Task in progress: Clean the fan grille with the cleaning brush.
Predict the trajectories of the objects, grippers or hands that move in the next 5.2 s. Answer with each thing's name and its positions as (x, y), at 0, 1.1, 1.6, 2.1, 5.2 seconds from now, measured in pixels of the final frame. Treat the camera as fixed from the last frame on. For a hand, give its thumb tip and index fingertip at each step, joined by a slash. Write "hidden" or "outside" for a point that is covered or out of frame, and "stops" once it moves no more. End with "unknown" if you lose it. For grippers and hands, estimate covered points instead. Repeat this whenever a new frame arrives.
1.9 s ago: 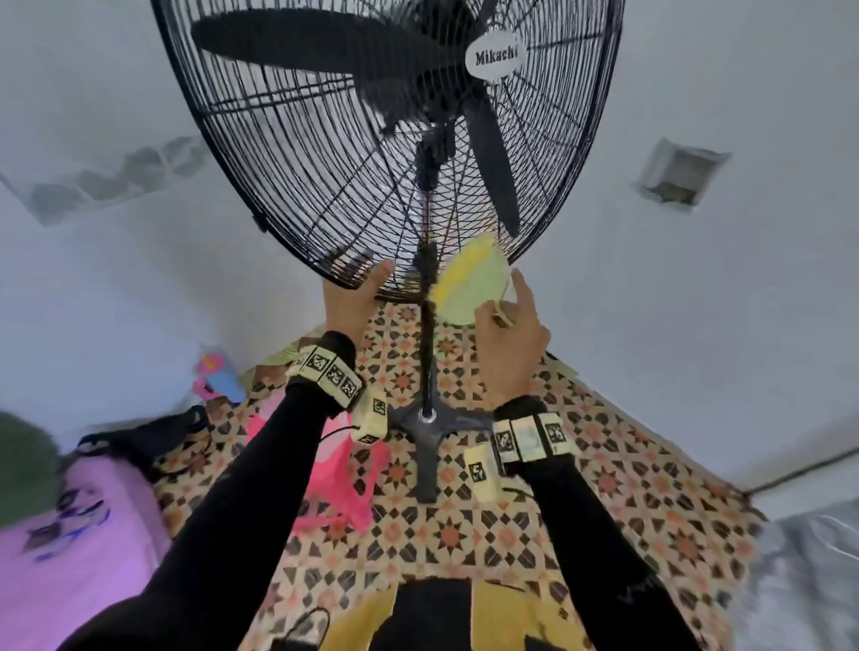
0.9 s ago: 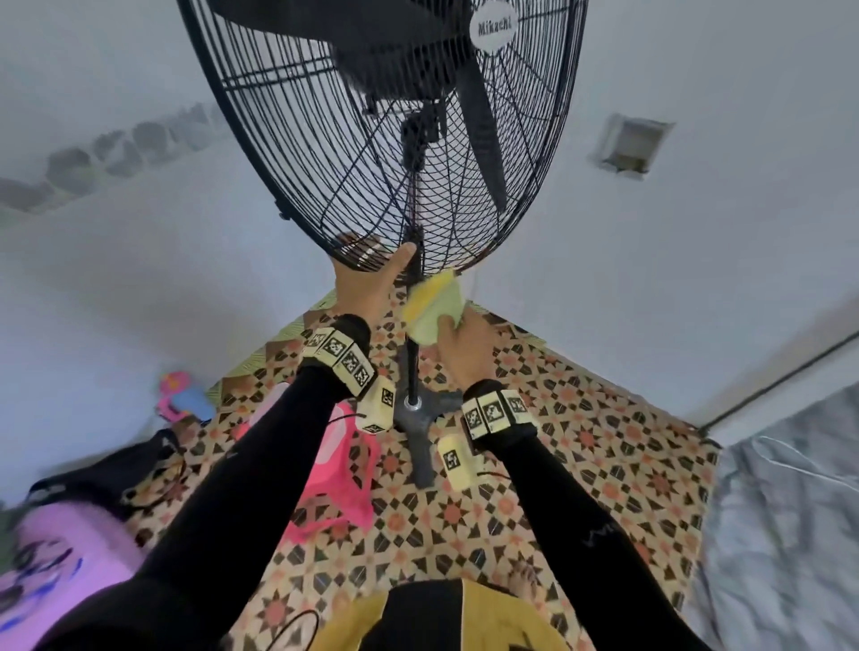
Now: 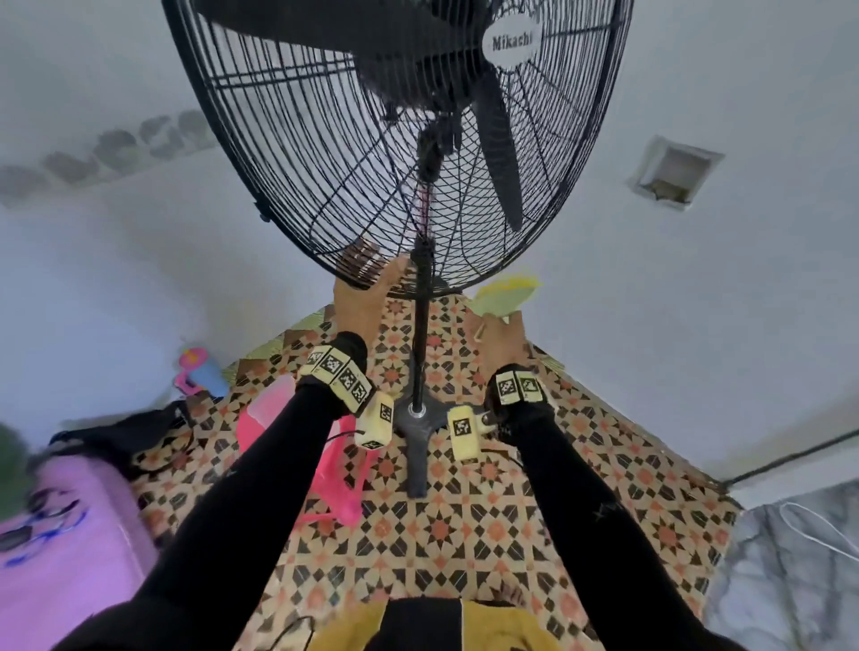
yellow-green cleaning brush: (503, 297) (445, 314) (472, 309) (506, 273) (506, 219)
left hand: (404, 258)/(376, 255) (413, 263)/(390, 258) (413, 263)/(383, 251) (429, 276)/(398, 271) (419, 265)/(393, 279)
right hand: (484, 320)/(485, 310) (451, 345)/(441, 325) (504, 327)/(499, 318) (495, 297)/(502, 291) (528, 232)/(521, 215)

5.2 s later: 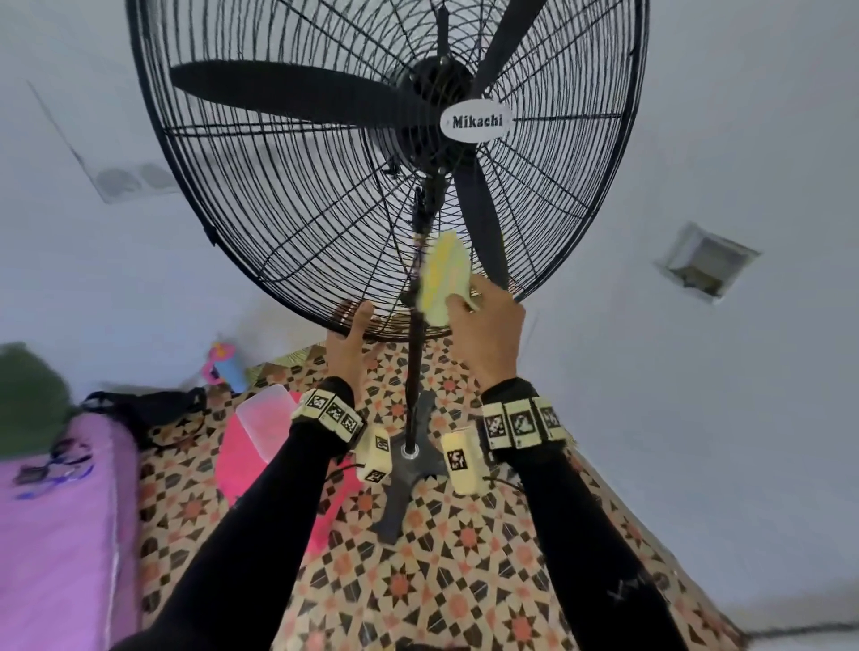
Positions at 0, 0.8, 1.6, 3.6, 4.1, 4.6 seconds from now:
yellow-green cleaning brush: (444, 278) (481, 250) (458, 236) (514, 184) (519, 141) (494, 203)
right hand: (461, 294)/(463, 277) (489, 266)/(485, 262) (482, 248)/(485, 217) (525, 183)/(531, 157) (535, 159)/(554, 102) (507, 224)/(510, 174)

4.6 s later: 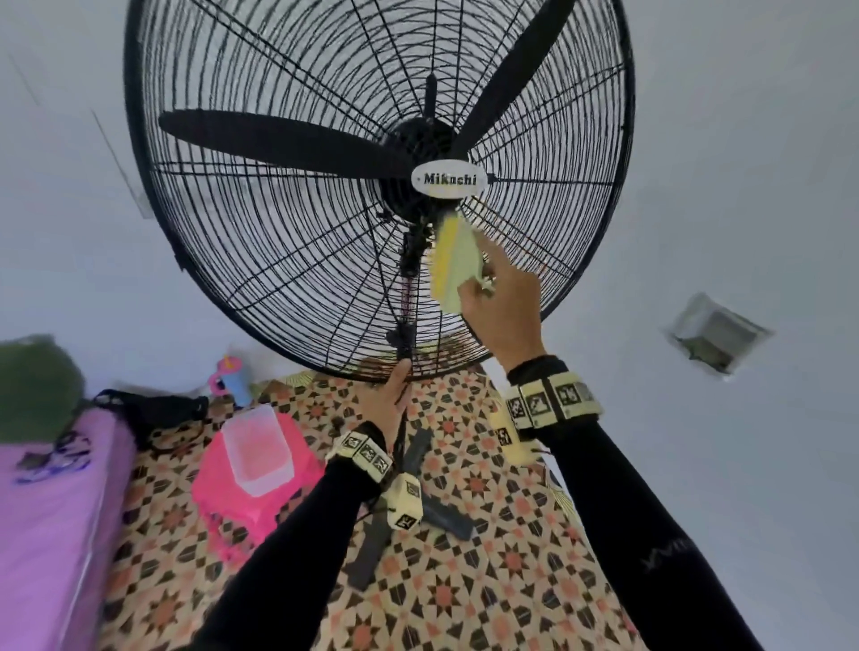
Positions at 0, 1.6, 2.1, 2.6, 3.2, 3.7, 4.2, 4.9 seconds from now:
yellow-green cleaning brush: (456, 263) (469, 326) (437, 399) (446, 402) (448, 396) (544, 364) (492, 381) (493, 369)
right hand: (467, 285)/(474, 236) (487, 352)/(495, 307) (452, 420)/(461, 428) (444, 425)/(440, 429) (440, 420)/(441, 441) (519, 379)/(508, 380) (481, 403)/(480, 413) (475, 396)/(476, 406)

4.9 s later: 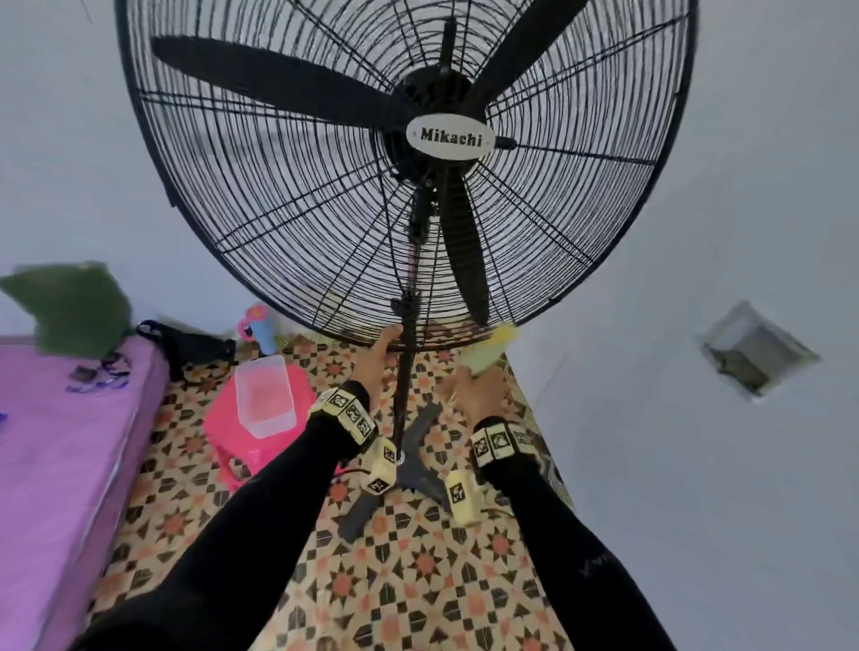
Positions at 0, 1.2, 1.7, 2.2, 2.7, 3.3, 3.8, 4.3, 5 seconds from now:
yellow-green cleaning brush: (487, 349) (506, 339) (528, 316) (482, 314) (438, 317) (494, 273) (442, 262) (495, 246) (465, 254)
left hand: (402, 336)/(407, 334) (404, 322)/(401, 330) (401, 323)/(383, 337) (393, 320)/(388, 333) (399, 321)/(396, 333) (396, 323)/(383, 335) (397, 320)/(391, 337) (398, 320)/(385, 337) (403, 327)/(406, 334)
right hand: (462, 373)/(464, 384) (500, 370)/(505, 367) (503, 357)/(523, 333) (462, 346)/(474, 317) (444, 348)/(446, 321) (479, 313)/(492, 283) (456, 295)/(456, 270) (491, 286)/(491, 262) (484, 257)/(494, 248)

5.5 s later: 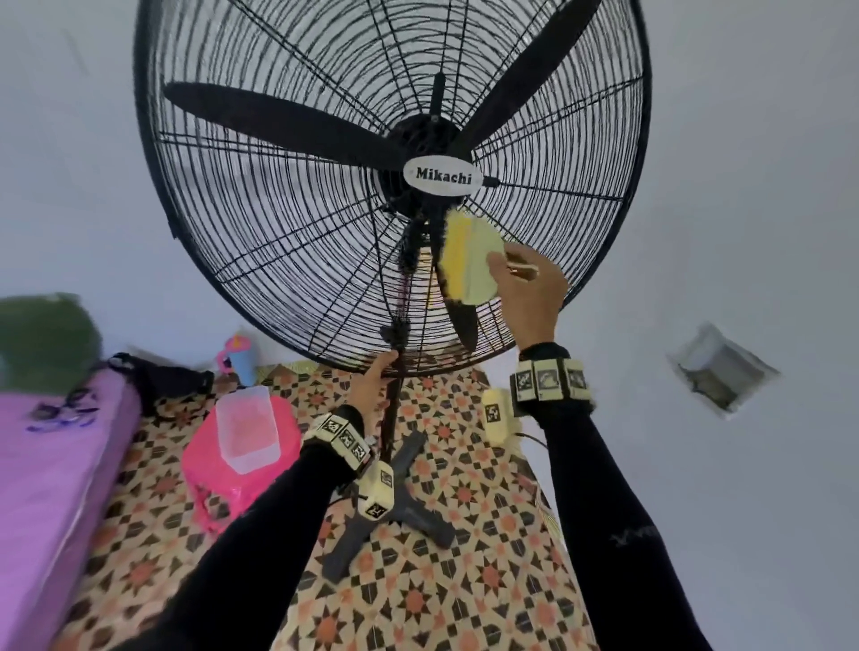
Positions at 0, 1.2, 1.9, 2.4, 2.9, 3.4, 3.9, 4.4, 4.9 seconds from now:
yellow-green cleaning brush: (471, 258) (465, 254) (511, 282) (494, 242) (511, 304) (526, 342) (522, 321) (527, 363) (508, 378)
left hand: (396, 359)/(401, 362) (390, 344)/(400, 352) (464, 352)/(435, 350) (446, 333)/(431, 358) (456, 336)/(462, 354) (462, 333)/(454, 348) (464, 335)/(464, 351) (464, 332)/(452, 349) (449, 341)/(465, 357)
right hand: (495, 255)/(500, 248) (489, 244)/(493, 245) (521, 255)/(510, 227) (514, 244)/(507, 208) (525, 303)/(508, 273) (530, 330)/(512, 306) (541, 345)/(531, 312) (546, 382)/(538, 358) (530, 389)/(523, 381)

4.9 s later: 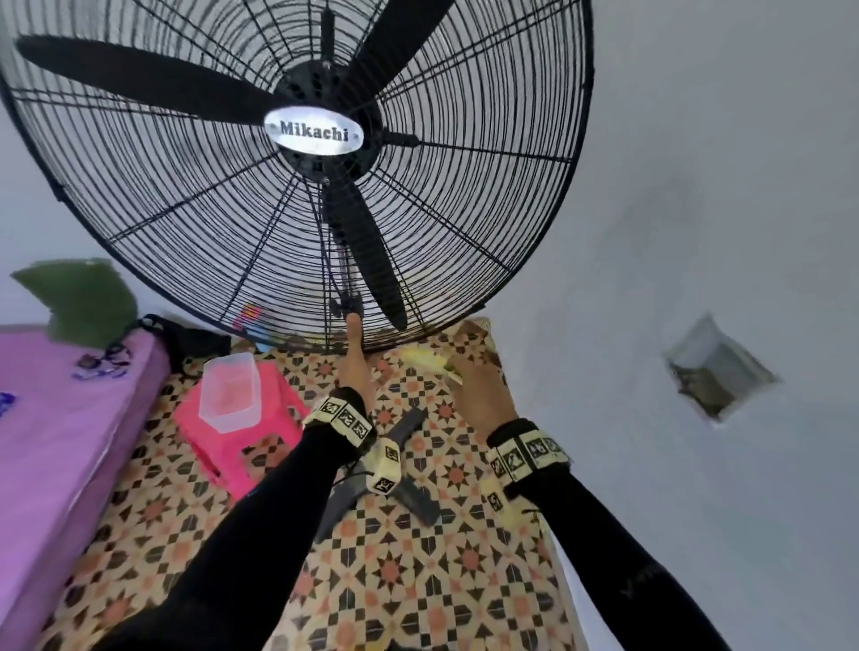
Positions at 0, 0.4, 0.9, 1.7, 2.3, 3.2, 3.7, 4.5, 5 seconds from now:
yellow-green cleaning brush: (428, 362) (450, 359) (443, 371) (434, 356) (422, 310) (325, 187) (358, 165) (351, 229) (407, 228)
left hand: (354, 318)/(378, 337) (350, 313)/(362, 329) (347, 313)/(359, 331) (350, 314)/(365, 335) (347, 314)/(349, 333) (353, 306)/(364, 333) (355, 311)/(361, 340) (357, 306)/(372, 335) (369, 309)/(379, 332)
right hand: (449, 377)/(447, 366) (463, 382)/(464, 376) (473, 380)/(469, 379) (471, 369)/(464, 360) (429, 282)/(440, 288) (338, 228)/(327, 201) (363, 222)/(348, 200) (376, 268)/(364, 251) (418, 274)/(412, 258)

